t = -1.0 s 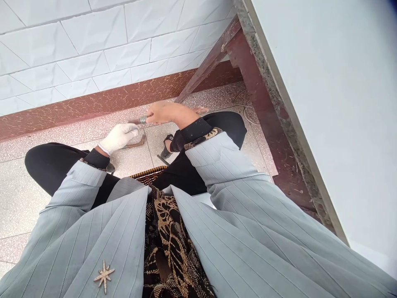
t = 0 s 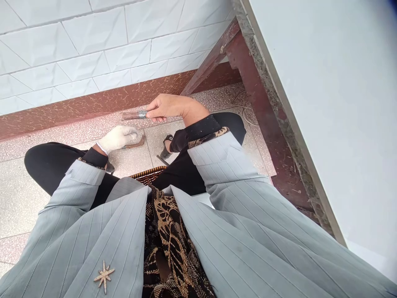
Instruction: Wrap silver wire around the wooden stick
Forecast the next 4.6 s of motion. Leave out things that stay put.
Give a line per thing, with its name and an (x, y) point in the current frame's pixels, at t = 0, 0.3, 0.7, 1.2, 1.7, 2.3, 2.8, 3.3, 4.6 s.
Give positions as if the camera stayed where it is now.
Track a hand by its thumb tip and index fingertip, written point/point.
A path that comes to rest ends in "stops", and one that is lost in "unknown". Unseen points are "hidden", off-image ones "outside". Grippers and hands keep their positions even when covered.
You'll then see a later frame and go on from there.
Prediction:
brown wooden stick: (146, 114) (145, 135) (143, 105) (144, 127) (139, 134) (144, 109) (143, 116) (145, 138) (142, 80)
silver wire: (141, 114) (142, 137) (138, 104) (140, 129) (135, 135) (139, 109) (138, 116) (142, 139) hidden
left hand: (136, 136)/(134, 141) (134, 136)/(133, 142) (134, 127)/(133, 132) (133, 134)/(133, 139) (132, 130)/(131, 133) (135, 135)/(136, 138) (137, 138)/(136, 142) (138, 135)/(135, 137) unknown
right hand: (148, 117)/(154, 122) (149, 135)/(156, 136) (140, 109)/(147, 115) (148, 129)/(152, 132) (141, 135)/(144, 139) (142, 113)/(148, 116) (141, 120)/(145, 120) (147, 142)/(147, 143) (135, 73)/(139, 91)

